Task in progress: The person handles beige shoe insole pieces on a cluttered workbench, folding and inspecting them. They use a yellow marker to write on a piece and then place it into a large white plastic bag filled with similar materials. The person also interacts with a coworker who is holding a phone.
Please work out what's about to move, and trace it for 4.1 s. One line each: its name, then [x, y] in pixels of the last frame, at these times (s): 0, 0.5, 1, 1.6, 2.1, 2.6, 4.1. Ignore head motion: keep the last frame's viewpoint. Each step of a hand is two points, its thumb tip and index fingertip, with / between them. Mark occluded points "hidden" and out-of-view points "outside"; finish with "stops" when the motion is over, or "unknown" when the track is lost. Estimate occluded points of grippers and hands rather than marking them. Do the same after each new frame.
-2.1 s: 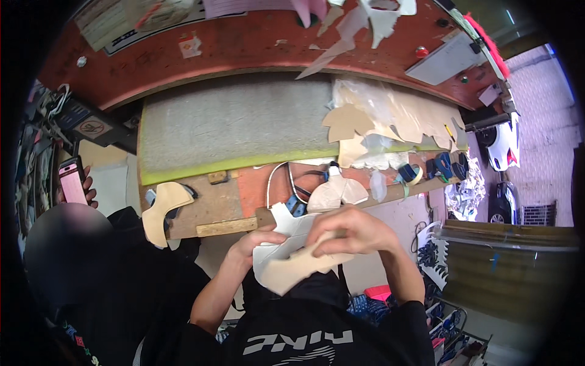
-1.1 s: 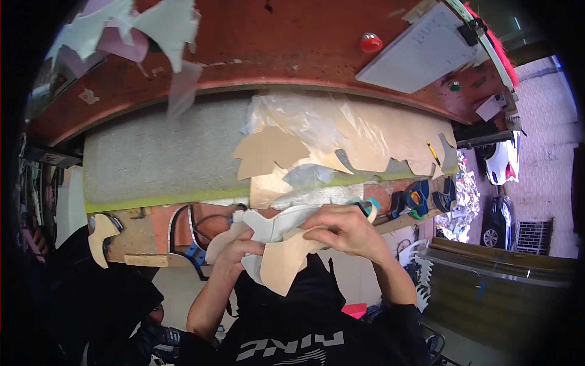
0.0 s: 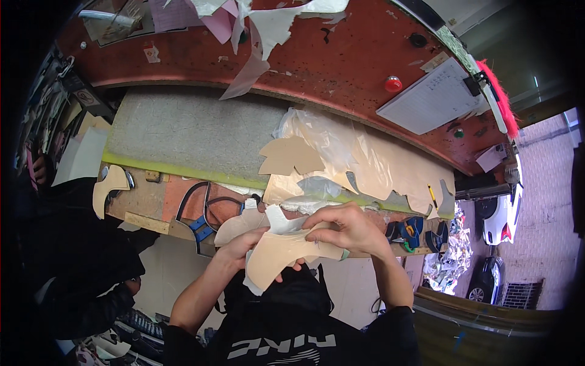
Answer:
stack of beige and white cut shoe pieces: [282, 250] [285, 254] [287, 247] [292, 243] [291, 239] [294, 230] [249, 174]
left hand: [273, 236]/[300, 236] [281, 228]/[296, 230] [274, 235]/[302, 233] [283, 248]/[303, 230] [277, 250]/[298, 237] [276, 236]/[299, 225] [245, 197]/[245, 184]
right hand: [310, 239]/[307, 229] [306, 244]/[301, 234] [306, 233]/[301, 217] [315, 235]/[317, 209] [313, 231]/[311, 212] [316, 224]/[309, 211] [480, 35]/[481, 34]

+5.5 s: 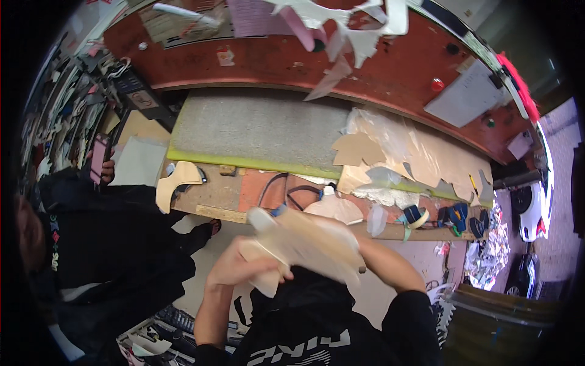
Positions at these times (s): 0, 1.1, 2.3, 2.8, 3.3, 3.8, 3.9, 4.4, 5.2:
stack of beige and white cut shoe pieces: [302, 242] [272, 275] [216, 194] [244, 186] stops
stack of beige and grey cut shoe pieces: [175, 180] [175, 180] [175, 178] [173, 203] [262, 208] [413, 153] [417, 155] [403, 155] [401, 157]
yellow marker pen: [473, 184] [473, 184] [473, 184] [473, 184] [473, 184] [465, 183] [465, 184] [444, 138] [427, 145]
pale green rubber band: [270, 251] [275, 262] hidden hidden hidden hidden hidden hidden hidden
left hand: [274, 263]/[283, 254] [261, 284]/[267, 275] [164, 192]/[161, 168] [163, 211]/[187, 192] [261, 219]/[268, 203] [403, 168]/[404, 141] [404, 165]/[409, 138] [400, 152]/[391, 140] [399, 157]/[393, 145]
right hand: [280, 237]/[268, 232] [271, 245]/[261, 225] [228, 182]/[232, 166] [389, 229]/[390, 226] [453, 238]/[455, 236] [470, 193]/[470, 190] [471, 193]/[471, 191] [436, 136]/[435, 138] [414, 146]/[414, 148]

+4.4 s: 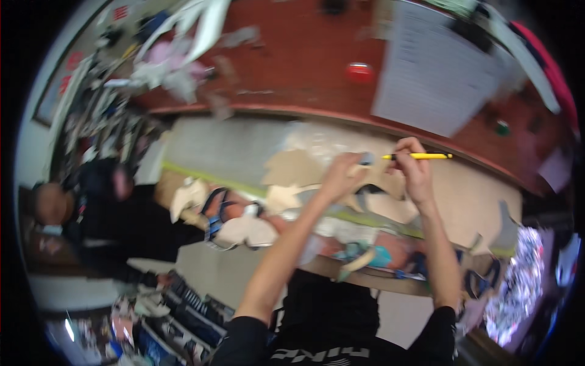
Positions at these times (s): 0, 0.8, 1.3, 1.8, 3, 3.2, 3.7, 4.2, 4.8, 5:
yellow marker pen: [419, 156] [410, 164] [414, 167] [405, 164] [406, 161] [408, 161] [408, 159] [410, 159] [408, 162] [413, 166]
left hand: [364, 174]/[359, 157] [365, 179]/[362, 164] [363, 179]/[360, 164] [352, 167]/[356, 161] [357, 175]/[356, 162] unknown
right hand: [400, 154]/[401, 157] [390, 166]/[392, 168] [388, 167]/[391, 169] [385, 167]/[387, 169] [386, 167]/[388, 168] [387, 166]/[388, 168] [388, 165]/[390, 168] [389, 164]/[391, 168] [392, 167]/[393, 170] [396, 170]/[396, 173]

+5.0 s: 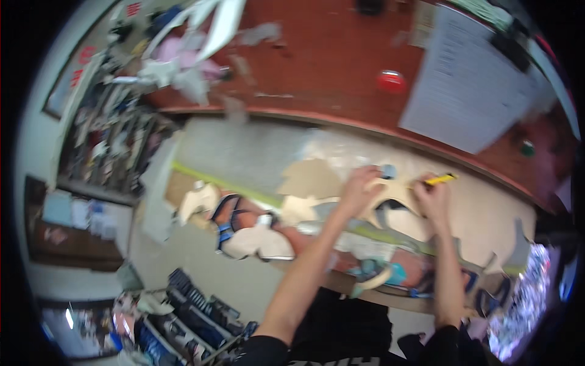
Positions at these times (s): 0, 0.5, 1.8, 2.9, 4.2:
stack of beige and white cut shoe pieces: [197, 201] [197, 201] [197, 201] [214, 210] outside
stack of beige and grey cut shoe pieces: [391, 190] [395, 190] [398, 191] [213, 201] outside
yellow marker pen: [435, 181] [434, 181] [443, 178] [442, 196] [442, 196]
left hand: [381, 188]/[377, 174] [382, 188]/[379, 174] [383, 193]/[379, 171] [200, 212]/[196, 194] outside
right hand: [416, 184]/[416, 187] [414, 183]/[415, 187] [424, 181]/[423, 183] [320, 196]/[329, 190] [233, 297]/[234, 292]

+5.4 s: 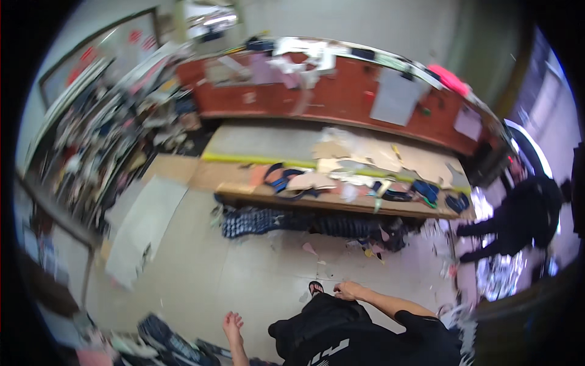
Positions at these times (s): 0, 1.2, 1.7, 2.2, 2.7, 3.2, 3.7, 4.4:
bunch of tan leaf-shaped pieces: [330, 151] [328, 151] [364, 168] [375, 178] [369, 176] [372, 180] [378, 170] [378, 174]
left hand: [231, 315]/[232, 312] [318, 153]/[312, 144] [346, 154]/[357, 167] [364, 166]/[378, 179] [356, 165]/[374, 176] [361, 186]/[368, 186] [370, 174]/[383, 178] [375, 175]/[382, 180]
right hand: [336, 294]/[335, 289] [340, 153]/[339, 146] [377, 146]/[373, 141] [388, 159]/[386, 156] [384, 160]/[384, 162] [387, 161]/[384, 163] [391, 154]/[389, 155] [390, 160]/[387, 160]

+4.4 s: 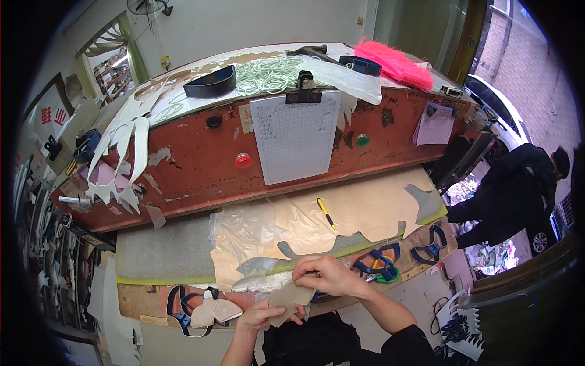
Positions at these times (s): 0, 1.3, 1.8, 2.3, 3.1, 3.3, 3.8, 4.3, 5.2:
yellow marker pen: [326, 213] [326, 213] [326, 213] [326, 213] [326, 213] [326, 213] [326, 213] [326, 213] [407, 212]
bunch of tan leaf-shaped pieces: [289, 300] [173, 325] [131, 292] [112, 180] [157, 76] [195, 27] [230, 71] [222, 77] [222, 77]
left hand: [283, 308]/[300, 297] [165, 335]/[168, 329] [128, 302]/[131, 297] [98, 203]/[108, 188] [136, 90]/[140, 85] [178, 49]/[179, 43] [215, 67]/[205, 63] [184, 164]/[184, 156] [217, 246]/[202, 241]
right hand: [301, 282]/[298, 278] [253, 278]/[243, 263] unknown

